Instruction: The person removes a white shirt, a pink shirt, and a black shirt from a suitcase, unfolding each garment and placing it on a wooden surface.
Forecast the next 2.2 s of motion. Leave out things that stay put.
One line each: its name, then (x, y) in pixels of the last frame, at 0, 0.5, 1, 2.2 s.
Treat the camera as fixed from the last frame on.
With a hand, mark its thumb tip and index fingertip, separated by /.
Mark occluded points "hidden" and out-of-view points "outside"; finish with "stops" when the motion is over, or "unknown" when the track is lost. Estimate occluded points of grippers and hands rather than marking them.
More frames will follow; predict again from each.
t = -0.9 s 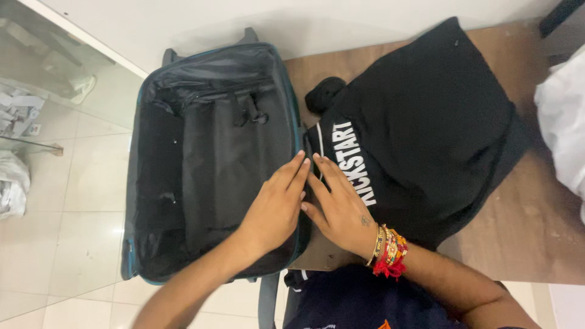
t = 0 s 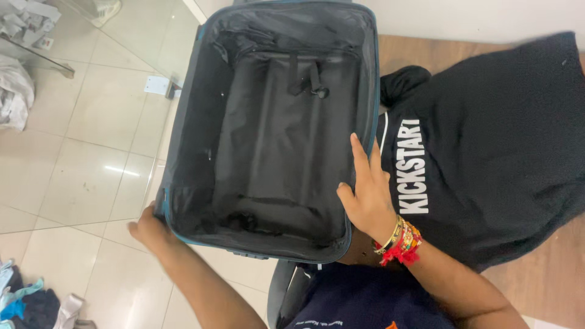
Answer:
teal suitcase with dark lining: (272, 133) (250, 138) (254, 131) (271, 130)
left hand: (150, 206)/(129, 218) (88, 211)/(71, 210) (115, 182)/(119, 176) (212, 205)/(193, 208)
right hand: (343, 186)/(357, 136) (317, 185)/(326, 136) (310, 195)/(323, 146) (382, 219)/(383, 193)

